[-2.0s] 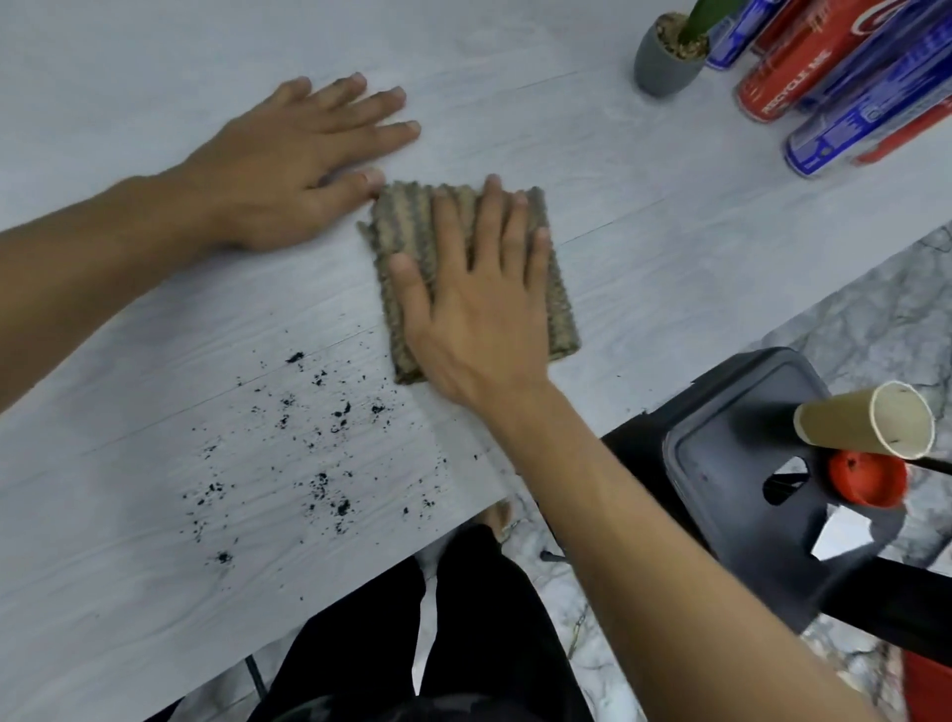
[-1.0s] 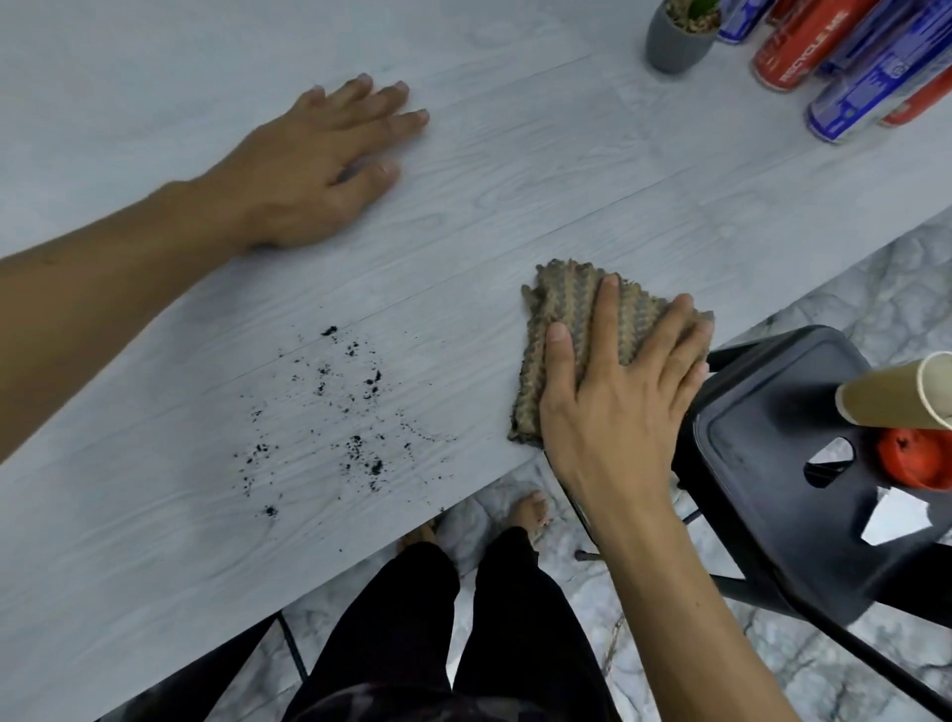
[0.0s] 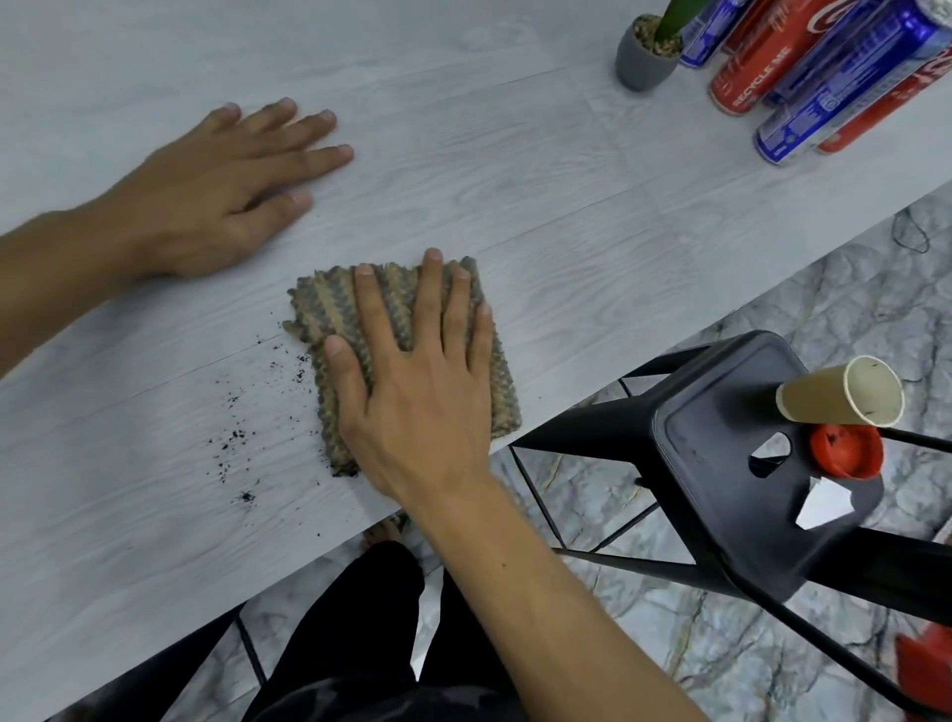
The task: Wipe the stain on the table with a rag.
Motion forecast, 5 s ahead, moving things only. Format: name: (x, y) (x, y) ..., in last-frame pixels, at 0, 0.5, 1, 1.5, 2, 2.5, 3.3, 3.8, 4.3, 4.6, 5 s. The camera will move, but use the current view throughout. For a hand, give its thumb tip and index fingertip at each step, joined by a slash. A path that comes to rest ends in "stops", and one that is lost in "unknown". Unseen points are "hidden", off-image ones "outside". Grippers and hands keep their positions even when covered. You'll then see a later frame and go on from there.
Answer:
striped knitted rag: (408, 365) (457, 425) (445, 328) (295, 368) (344, 472) (392, 366) (211, 524) (197, 556) (209, 556) (229, 539) (235, 574)
left hand: (311, 194)/(349, 143) (296, 197)/(339, 149) (211, 220)/(257, 167) (210, 226)/(253, 169) (212, 225)/(252, 167) (145, 271)/(196, 206) (135, 292)/(188, 228) outside (139, 644)/(152, 544) (190, 578)/(159, 544) (170, 631)/(134, 603)
right hand: (340, 334)/(376, 261) (417, 404)/(445, 333) (401, 293)/(433, 234) (229, 338)/(250, 262) (291, 459)/(313, 374) (334, 330)/(377, 263) (125, 525)/(149, 422) (279, 479)/(287, 380) (290, 501)/(268, 438) (301, 487)/(269, 446) (317, 517)/(295, 485)

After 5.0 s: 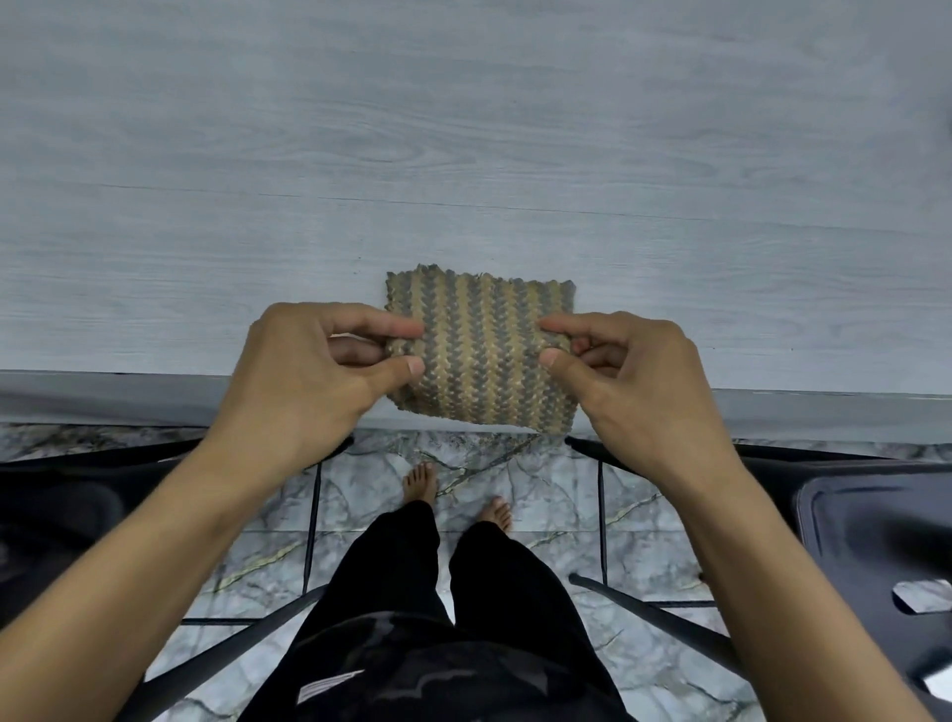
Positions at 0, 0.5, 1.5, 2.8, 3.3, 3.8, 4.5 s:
striped knitted rag: (480, 348) (499, 424) (704, 514) (904, 538) (895, 536) (897, 523) (897, 523)
left hand: (429, 358)/(423, 323) (445, 450)/(437, 404) (662, 487)/(667, 443) (896, 496)/(920, 490) (888, 497)/(914, 493) (925, 517)/(942, 493) outside
right hand: (547, 346)/(540, 316) (566, 424)/(559, 394) (757, 541)/(770, 508) (926, 581)/(944, 572) (910, 581)/(924, 571) outside outside

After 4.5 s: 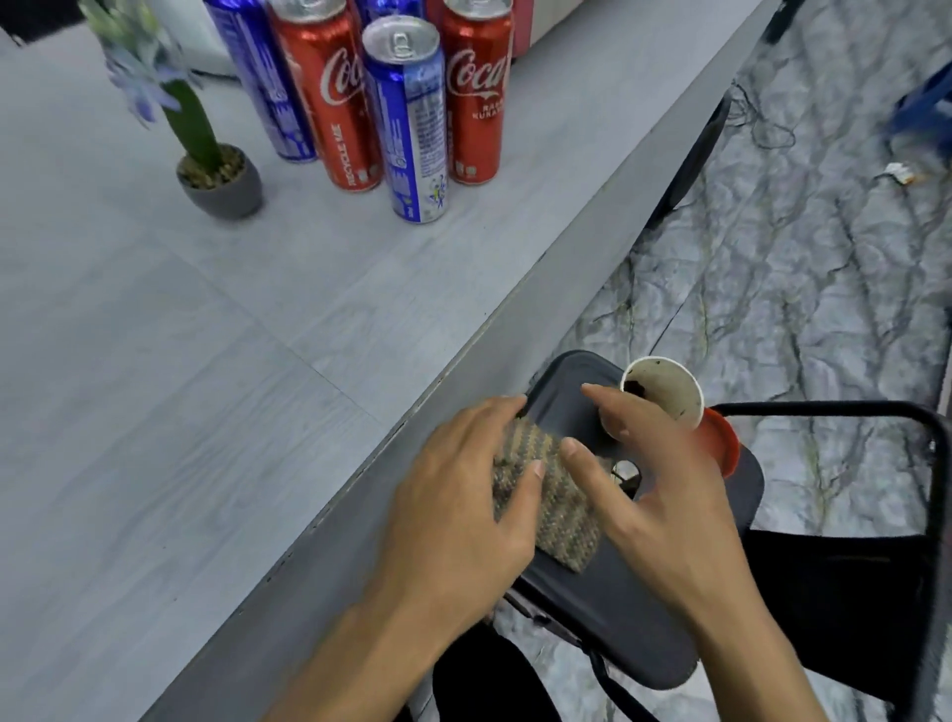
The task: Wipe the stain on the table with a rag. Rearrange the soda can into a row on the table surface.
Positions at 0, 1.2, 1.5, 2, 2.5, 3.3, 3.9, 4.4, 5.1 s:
blue soda can: (411, 122) (409, 102) (409, 102) (291, 148) outside outside outside outside outside
red Coca-Cola can: (476, 89) (476, 62) (476, 64) (404, 113) (29, 286) outside outside outside outside
left hand: (543, 460)/(529, 392) (453, 120)/(360, 101) (443, 123)/(364, 105) (335, 170)/(253, 139) outside outside outside outside outside
right hand: (566, 447)/(579, 392) (453, 99)/(494, 36) (453, 99)/(489, 43) (391, 152)/(425, 90) (25, 336)/(78, 236) outside outside outside outside

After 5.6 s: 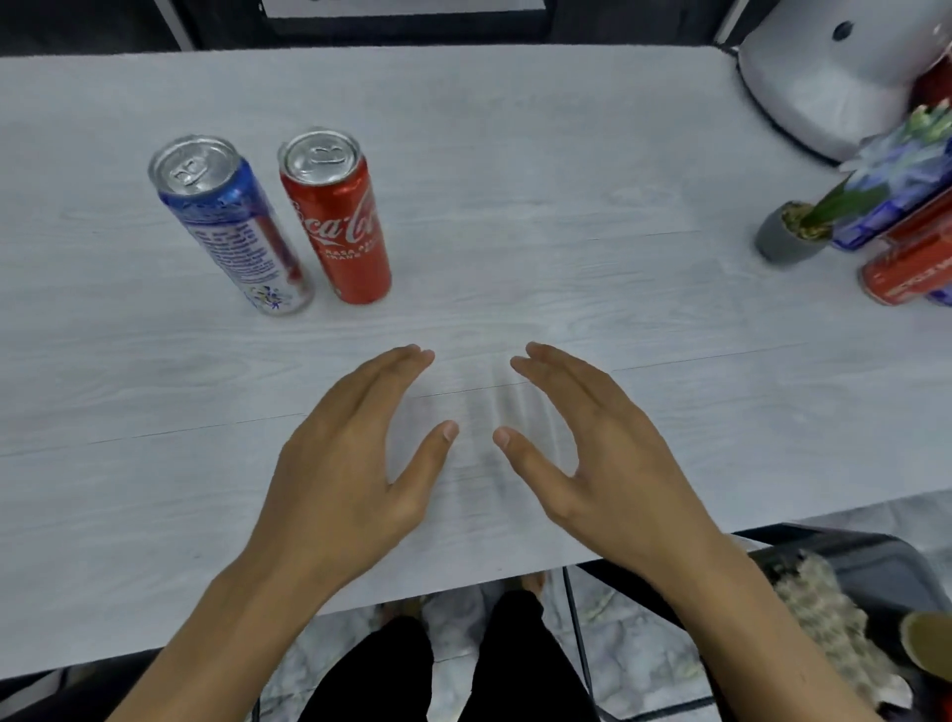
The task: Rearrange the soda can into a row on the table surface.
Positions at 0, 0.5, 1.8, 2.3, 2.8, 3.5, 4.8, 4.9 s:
red Coca-Cola can: (910, 265) (910, 265) outside (918, 266) (713, 285) (459, 226) (431, 205) (430, 205)
blue soda can: outside outside outside outside (873, 311) (591, 223) (534, 197) (533, 196)
left hand: (450, 428)/(431, 356) (807, 382)/(769, 319) outside outside/(942, 231) (791, 328)/(734, 254) (508, 249)/(439, 197) (474, 227)/(408, 181) (473, 228)/(406, 183)
right hand: (500, 433)/(512, 357) (841, 368)/(842, 322) outside outside (849, 342)/(931, 286) (569, 252)/(633, 188) (510, 224)/(569, 168) (509, 225)/(568, 167)

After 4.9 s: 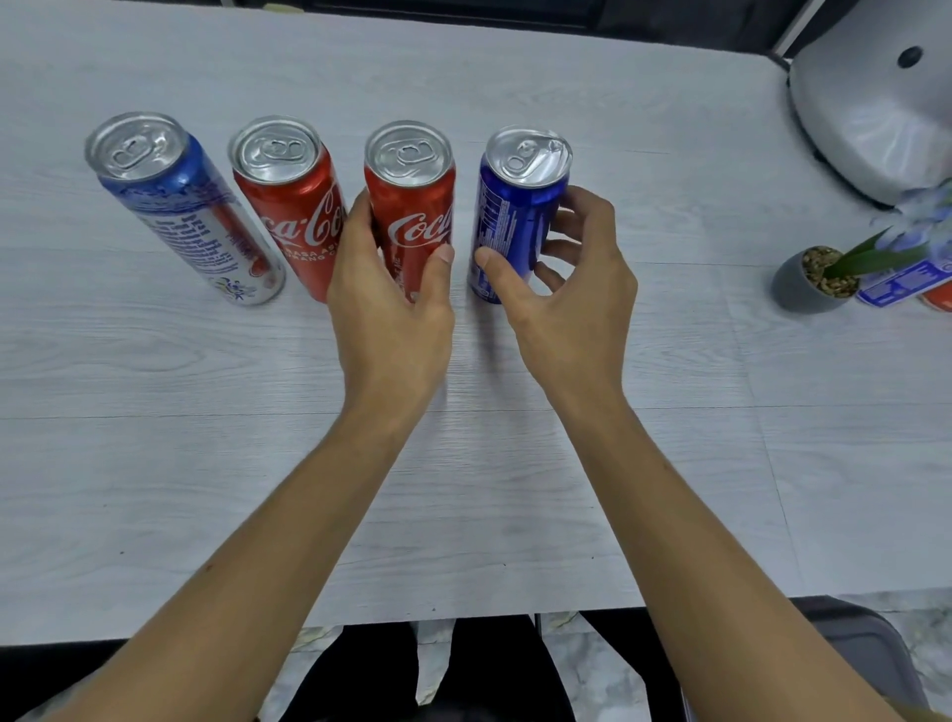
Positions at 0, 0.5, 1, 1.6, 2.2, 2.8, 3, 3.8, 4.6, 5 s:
blue soda can: (516, 214) (497, 220) stops
blue soda can: (907, 274) (907, 274) (907, 274) (907, 274) (907, 274) outside outside outside (659, 248) (633, 215)
red Coca-Cola can: (939, 298) (939, 298) (939, 298) (939, 298) (939, 298) outside outside outside (814, 269) (762, 209)
left hand: (444, 243)/(377, 184) (445, 325)/(373, 266) (551, 431)/(542, 356) (785, 467)/(787, 398) outside outside outside outside (692, 290)/(632, 219) (659, 255)/(596, 197)
right hand: (482, 245)/(556, 188) (506, 287)/(562, 243) (600, 406)/(620, 339) (825, 497)/(841, 440) outside outside outside outside (738, 295)/(812, 252) (704, 239)/(772, 200)

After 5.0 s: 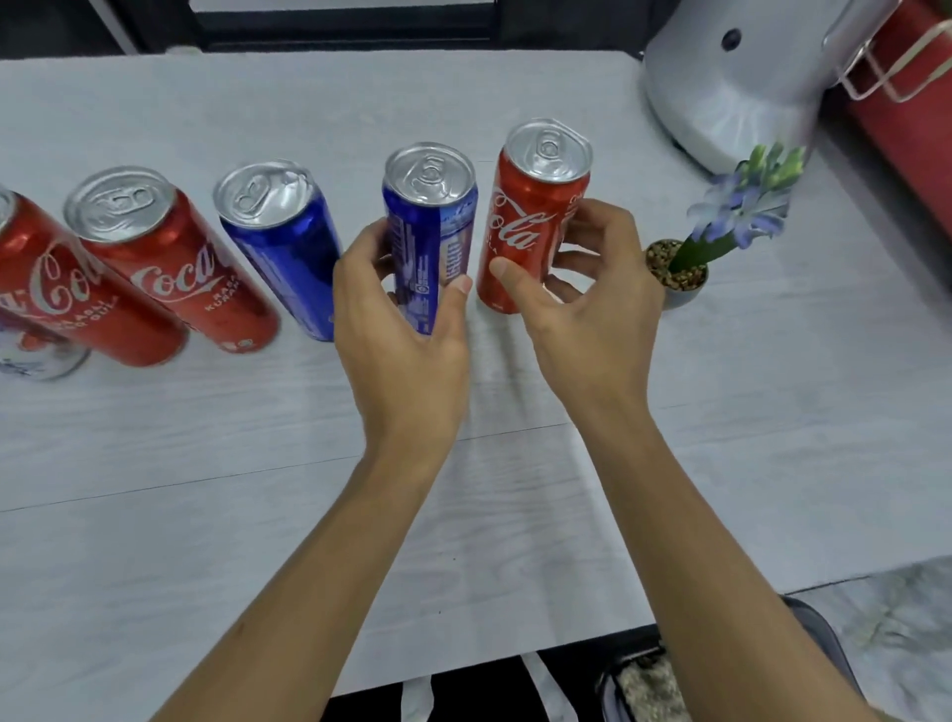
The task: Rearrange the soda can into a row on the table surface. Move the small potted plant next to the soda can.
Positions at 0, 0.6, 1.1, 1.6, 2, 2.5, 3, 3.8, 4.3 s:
small potted plant: (674, 271) (674, 271) (674, 271) (674, 271) (674, 271) (674, 271) (673, 270) (719, 347) (460, 413)
left hand: (461, 274)/(383, 221) (457, 276)/(380, 226) (454, 285)/(375, 228) (478, 389)/(428, 317) (583, 425)/(561, 345) (681, 441)/(662, 345) (672, 454)/(665, 361) (609, 476)/(615, 404) (291, 553)/(298, 456)
right hand: (501, 252)/(570, 203) (495, 265)/(560, 216) (493, 269)/(559, 218) (510, 375)/(540, 323) (611, 414)/(640, 362) (690, 333)/(749, 270) (655, 284)/(680, 240) (698, 362)/(725, 314) (429, 440)/(467, 377)

